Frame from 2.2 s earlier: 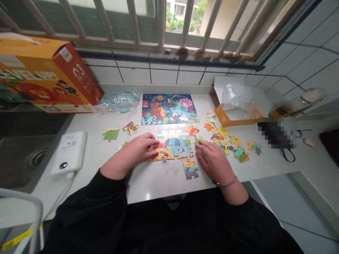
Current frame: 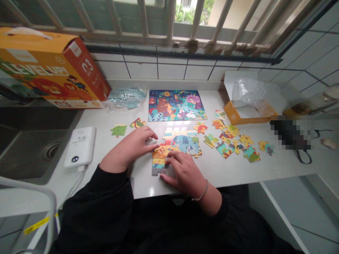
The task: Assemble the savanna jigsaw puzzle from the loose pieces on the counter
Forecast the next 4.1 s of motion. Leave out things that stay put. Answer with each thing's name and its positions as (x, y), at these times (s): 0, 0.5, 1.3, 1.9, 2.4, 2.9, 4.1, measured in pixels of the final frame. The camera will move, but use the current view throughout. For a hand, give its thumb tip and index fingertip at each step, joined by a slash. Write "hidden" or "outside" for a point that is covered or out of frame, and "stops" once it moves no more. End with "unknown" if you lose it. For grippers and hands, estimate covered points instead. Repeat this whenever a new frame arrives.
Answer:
left hand: (158, 144)/(157, 141) (159, 155)/(160, 142) (159, 147)/(159, 142) (158, 150)/(158, 144) (159, 150)/(159, 144) (159, 151)/(159, 144) (158, 148)/(157, 144)
right hand: (162, 174)/(165, 165) (162, 174)/(165, 164) (167, 169)/(168, 163) (168, 166)/(169, 164) (169, 165)/(169, 164) (169, 166)/(169, 165) (169, 168)/(168, 165)

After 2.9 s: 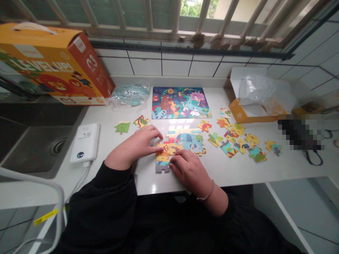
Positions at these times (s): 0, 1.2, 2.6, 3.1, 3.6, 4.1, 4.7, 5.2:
yellow, teal and grey puzzle piece: (163, 164) (163, 163) (162, 163) (159, 170) (166, 161) (164, 162) (167, 160) (162, 163)
left hand: (162, 149)/(162, 142) (161, 145)/(160, 142) (160, 149)/(159, 144) (159, 140)/(159, 139) (162, 161)/(163, 154) (160, 149)/(158, 150) (169, 171)/(170, 164) (167, 166)/(167, 163)
right hand: (172, 164)/(172, 163) (172, 166)/(171, 163) (172, 163)/(171, 161) (170, 170)/(168, 172) (175, 165)/(170, 165) (177, 160)/(174, 159) (177, 170)/(172, 155) (178, 168)/(174, 155)

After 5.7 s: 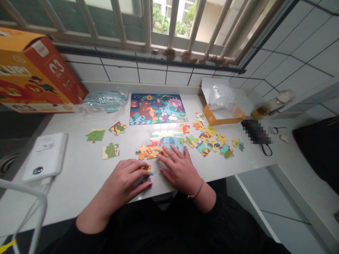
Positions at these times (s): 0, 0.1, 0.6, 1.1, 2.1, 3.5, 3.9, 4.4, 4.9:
yellow puzzle piece with grey and teal patch: (238, 144) (238, 144) (238, 144) (238, 144) (238, 144) (238, 144) (238, 144) (239, 143) (245, 147)
red and yellow spiky-pattern puzzle piece: hidden hidden hidden hidden hidden (234, 147) (199, 164) (191, 164) (191, 164)
teal and green puzzle piece: (227, 151) (227, 151) (227, 151) (227, 151) (230, 151) (223, 159) stops
partly assembled savanna puzzle with elephant: (162, 144) (155, 139) stops
left hand: (149, 181)/(149, 177) (148, 180)/(149, 175) (148, 174)/(155, 162) (158, 173)/(162, 160) (152, 164)/(153, 151) (144, 160)/(142, 163) (146, 161)/(144, 164) (147, 162)/(144, 167) (144, 162)/(141, 170)
right hand: (163, 168)/(158, 155) (172, 159)/(169, 148) (189, 151)/(187, 138) (182, 140)/(185, 128) (228, 154)/(237, 152) (232, 154)/(242, 154) (206, 171)/(210, 169) (239, 147)/(241, 140) (246, 145)/(249, 145)

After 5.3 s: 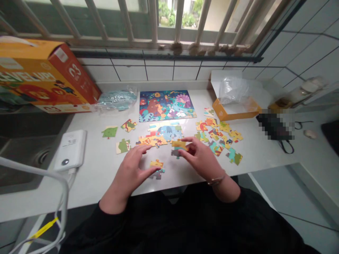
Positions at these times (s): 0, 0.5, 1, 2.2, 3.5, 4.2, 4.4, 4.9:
yellow, teal and grey puzzle piece: (157, 169) (157, 169) (157, 172) (166, 170) (138, 163) (140, 162) stops
yellow puzzle piece with grey and teal patch: (179, 148) (146, 153) (146, 155) (152, 152) (153, 156) stops
left hand: (158, 165)/(152, 147) (147, 163)/(144, 153) (146, 165)/(143, 157) (164, 187)/(165, 158) (142, 166)/(143, 156) (143, 167)/(149, 159) (146, 165)/(149, 159) (148, 163)/(150, 159)
right hand: (179, 152)/(180, 143) (152, 155)/(152, 146) (155, 183)/(156, 171) (168, 179)/(166, 162) (162, 174)/(160, 170) (161, 176)/(156, 167) (160, 177)/(156, 168) (166, 178)/(160, 175)

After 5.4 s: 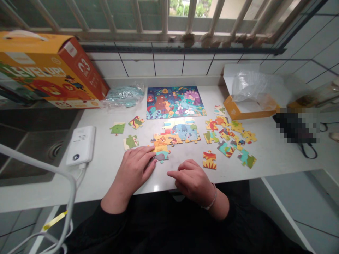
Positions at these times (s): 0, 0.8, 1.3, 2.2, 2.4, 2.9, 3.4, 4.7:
yellow, teal and grey puzzle piece: (149, 161) (150, 160) hidden hidden hidden hidden (158, 156) hidden
yellow puzzle piece with grey and teal patch: (162, 153) (162, 153) (163, 152) (171, 151) stops
red lion puzzle piece: (211, 125) (211, 125) (211, 125) (211, 125) (211, 125) (211, 125) (213, 124) (169, 161)
partly assembled savanna puzzle with elephant: (176, 133) (176, 133) (176, 133) (184, 131) stops
left hand: (154, 161)/(156, 156) (154, 160)/(158, 155) (156, 161)/(159, 153) (165, 161)/(167, 152) (165, 161)/(166, 152) (163, 159)/(163, 148) (162, 159)/(163, 148) (169, 170)/(166, 149)
right hand: (177, 176)/(168, 175) (174, 178)/(174, 182) (174, 180)/(177, 184) (176, 178)/(173, 179) (175, 177)/(171, 178) (228, 134)/(230, 128) (213, 128)/(210, 118) (175, 160)/(174, 153)

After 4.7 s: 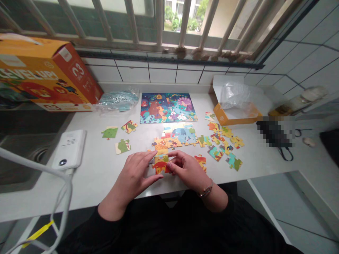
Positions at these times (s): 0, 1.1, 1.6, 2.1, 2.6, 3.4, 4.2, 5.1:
red lion puzzle piece: (162, 166) (251, 152) stops
left hand: (161, 175)/(158, 153) (158, 167)/(161, 159) (159, 168)/(162, 159) (158, 167)/(161, 159) (158, 167)/(161, 160) (156, 167)/(161, 160) (164, 164)/(168, 157) (163, 166)/(168, 159)
right hand: (167, 165)/(167, 158) (253, 152)/(257, 148) (235, 151)/(233, 150) (209, 159)/(207, 157) (205, 159)/(203, 159) stops

